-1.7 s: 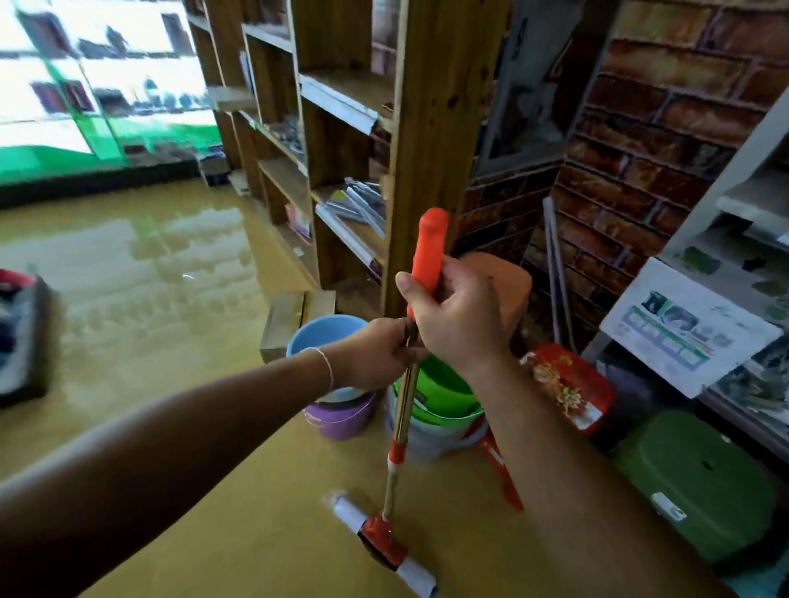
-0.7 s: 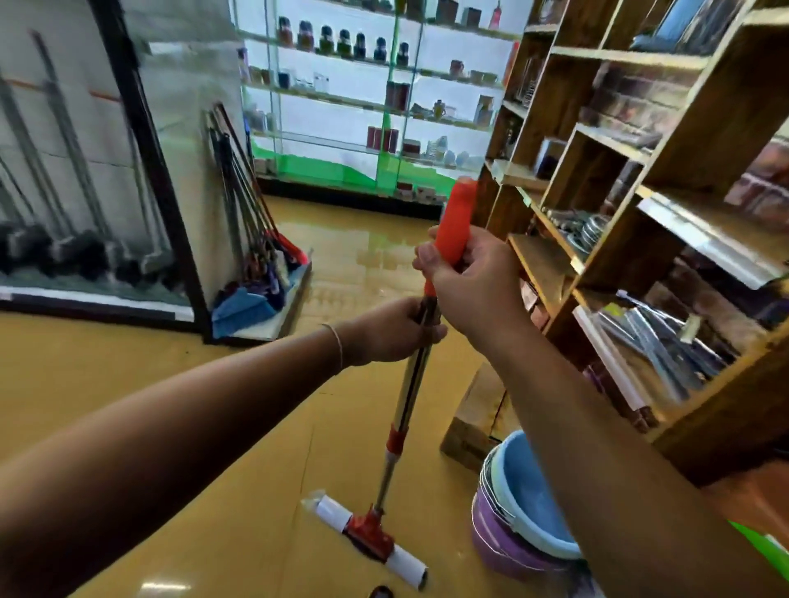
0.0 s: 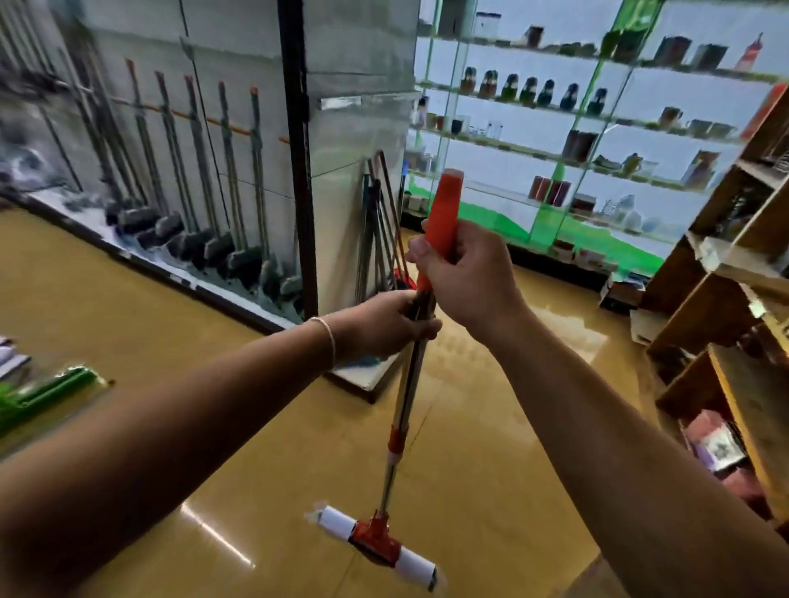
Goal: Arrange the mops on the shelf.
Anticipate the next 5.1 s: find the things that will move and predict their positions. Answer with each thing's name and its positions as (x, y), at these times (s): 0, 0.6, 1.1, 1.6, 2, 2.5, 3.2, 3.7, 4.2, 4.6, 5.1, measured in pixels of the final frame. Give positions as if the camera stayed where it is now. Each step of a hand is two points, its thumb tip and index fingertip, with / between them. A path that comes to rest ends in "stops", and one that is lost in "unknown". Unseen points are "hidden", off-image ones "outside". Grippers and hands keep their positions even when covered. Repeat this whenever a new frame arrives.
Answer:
red-handled sponge mop: (399, 432) (311, 308) (238, 235) (214, 198) (192, 165) (133, 150) (47, 123) (11, 112) outside outside outside
left hand: (440, 324)/(441, 320) (334, 237)/(334, 241) (258, 180)/(261, 185) (218, 155)/(218, 162) (183, 126)/(183, 129) (124, 113)/(124, 121) (34, 88)/(32, 98) outside outside outside outside
right hand: (415, 234)/(422, 240) (296, 174)/(297, 167) (222, 124)/(219, 116) (183, 107)/(186, 106) (146, 78)/(151, 78) (78, 72)/(80, 72) outside outside outside outside outside

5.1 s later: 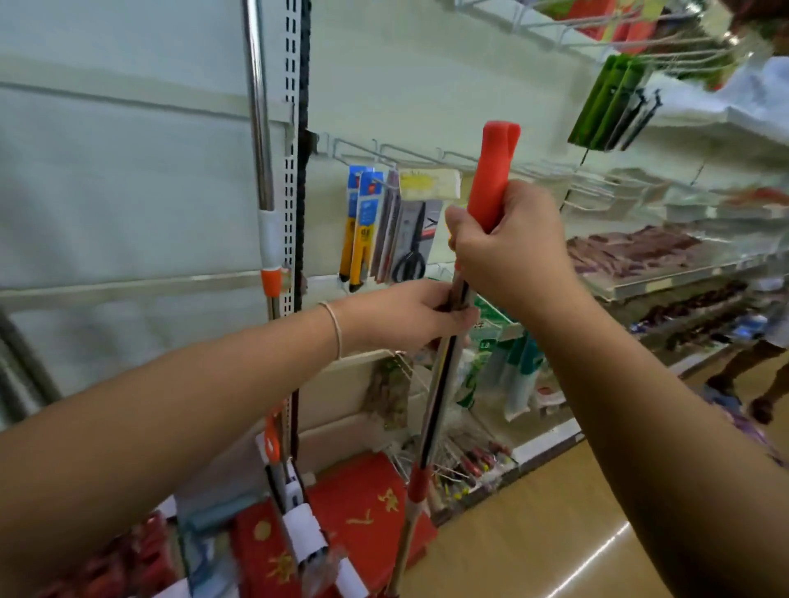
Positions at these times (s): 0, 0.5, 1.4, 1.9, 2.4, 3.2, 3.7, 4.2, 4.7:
red-handled sponge mop: (423, 469) (454, 532) (331, 512) (226, 406) (259, 280) (284, 238) (273, 241) (267, 238) (265, 240)
left hand: (490, 314)/(470, 329) (439, 344)/(442, 359) (324, 258)/(330, 270) (270, 167)/(272, 194) (318, 32)/(310, 62) (301, 14)/(293, 47) (275, 84)/(264, 109) (269, 92)/(255, 104) (265, 96)/(246, 106)
right hand: (447, 203)/(462, 214) (411, 225)/(441, 245) (243, 13)/(288, 72) outside outside outside outside outside outside

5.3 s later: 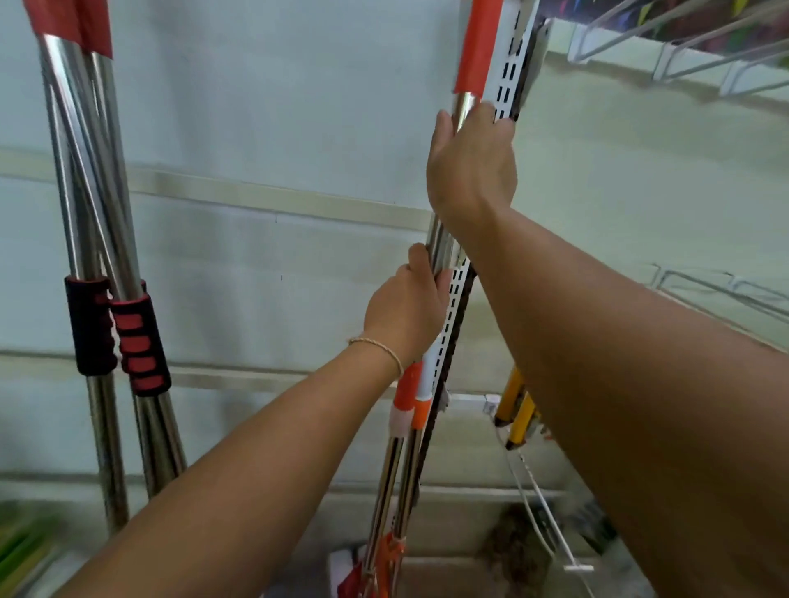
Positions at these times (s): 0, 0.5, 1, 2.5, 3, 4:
red-handled sponge mop: (408, 388) (408, 382) (411, 377) (388, 444) (391, 449) (389, 458)
orange and gray sponge mop: (422, 411) (422, 411) (422, 411) (413, 459) stops
left hand: (446, 266)/(425, 265) (404, 428)/(393, 423) (392, 476)/(380, 442) (380, 558)/(384, 542) (380, 564)/(381, 550) (386, 585)/(380, 585)
right hand: (447, 105)/(472, 113) (418, 277)/(458, 252) (399, 409)/(418, 379) (383, 544)/(390, 546) (383, 546)/(389, 551) (396, 545)/(398, 542)

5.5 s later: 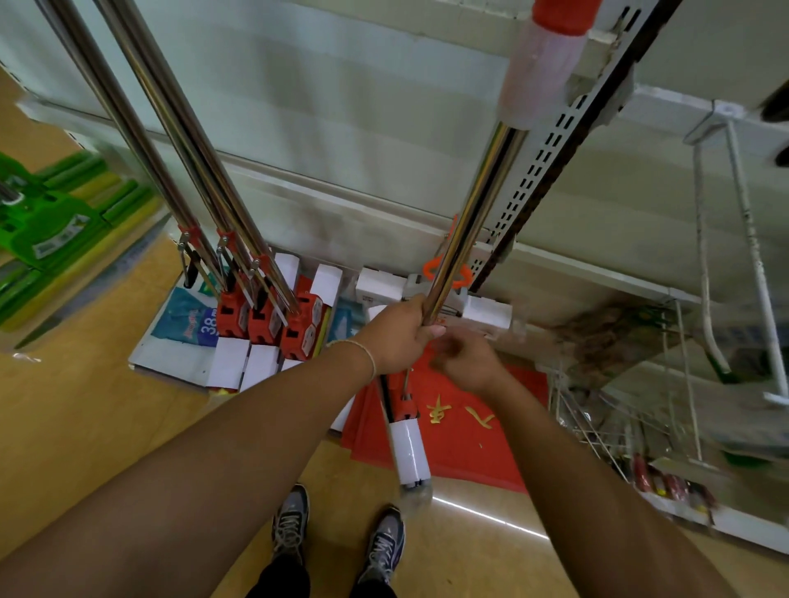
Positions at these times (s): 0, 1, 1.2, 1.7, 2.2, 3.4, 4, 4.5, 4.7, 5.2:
red-handled sponge mop: (487, 185) (505, 153) (514, 152) (524, 140) (524, 119) (533, 119) (530, 73) outside stops
left hand: (440, 326)/(435, 320) (457, 272)/(453, 269) (467, 263)/(460, 262) (478, 254)/(450, 228) (498, 210)/(491, 184) (499, 225)/(474, 197) (414, 233)/(413, 200) (192, 170)/(205, 140) (82, 148)/(107, 117) (8, 159)/(44, 124)
right hand: (431, 363)/(429, 342) (434, 307)/(433, 287) (442, 307)/(441, 290) (447, 287)/(467, 267) (451, 259)/(457, 251) (463, 256)/(471, 252) (446, 223)/(462, 233) (255, 167)/(309, 149) (157, 155)/(228, 137) (82, 165)/(157, 161)

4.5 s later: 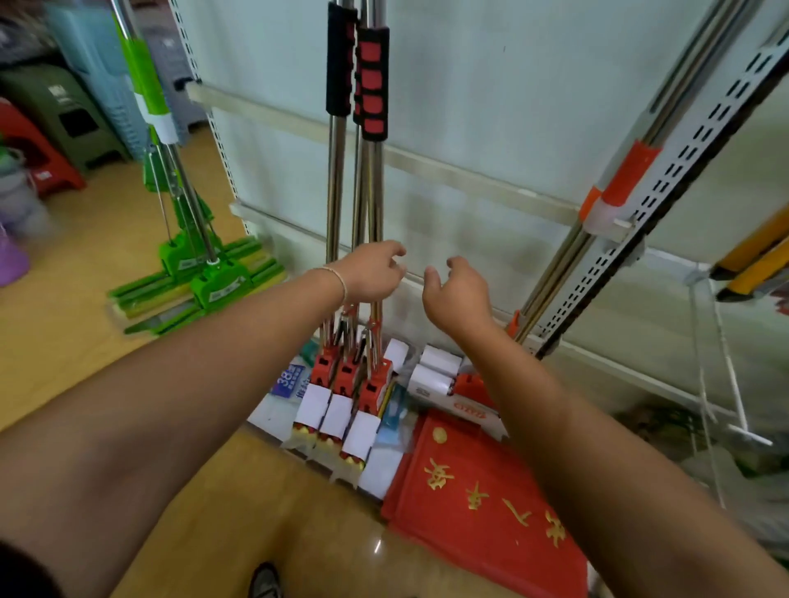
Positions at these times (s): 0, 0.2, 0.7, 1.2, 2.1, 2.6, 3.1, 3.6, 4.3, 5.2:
sponge mop with black foam grip: (340, 68) (340, 68) (340, 68) (342, 67) (367, 84) (362, 76) (344, 70) (323, 64) (298, 51) (296, 61)
sponge mop with red-and-black grip: (372, 84) (372, 84) (372, 84) (389, 95) (409, 113) (393, 103) (377, 121) (345, 120) (300, 109) (233, 91)
left hand: (404, 264)/(403, 249) (363, 249)/(364, 235) (316, 248)/(323, 232) (321, 217)/(320, 201) (350, 229)/(344, 235) (330, 235)/(331, 248) (316, 240)/(319, 253) (302, 249)/(306, 263) (273, 239)/(280, 257) (272, 236)/(279, 259)
right hand: (429, 266)/(451, 260) (387, 255)/(413, 249) (343, 255)/(369, 256) (361, 240)/(384, 238) (366, 266)/(366, 267) (348, 275)/(349, 277) (334, 297)/(337, 295) (314, 330)/(318, 329) (271, 345)/(281, 333) (231, 350)/(237, 348)

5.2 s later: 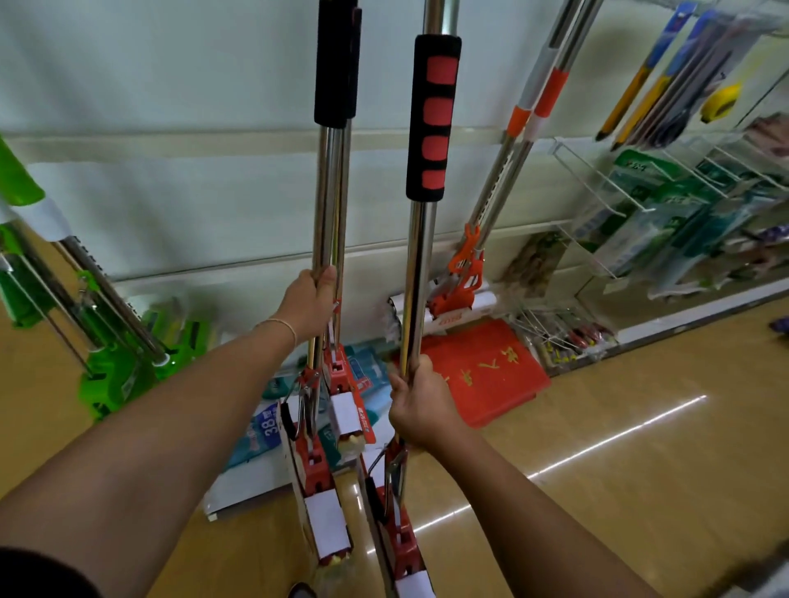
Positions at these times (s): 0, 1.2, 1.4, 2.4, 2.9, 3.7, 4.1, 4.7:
sponge mop with black foam grip: (335, 68) (304, 79) (308, 73) (316, 49) (326, 93) (301, 104) (308, 127) (278, 133)
sponge mop with red-and-black grip: (434, 118) (415, 136) (414, 128) (391, 122) (360, 131) (339, 125) (349, 125) (325, 133)
sponge mop with red-and-black grip: (354, 74) (354, 74) (354, 74) (354, 74) (354, 74) (354, 74) (367, 137) (352, 90)
left hand: (332, 265)/(328, 287) (295, 262)/(291, 279) (301, 264)/(296, 282) (310, 275)/(304, 295) (368, 296)/(325, 282) (359, 276)/(326, 261) (358, 276)/(326, 262) (329, 292)/(301, 274)
right hand: (391, 379)/(399, 371) (338, 400)/(344, 387) (339, 391)/(345, 382) (337, 349)/(344, 338) (340, 328)/(342, 316) (353, 314)/(350, 302) (347, 307)/(355, 302) (341, 314)/(341, 301)

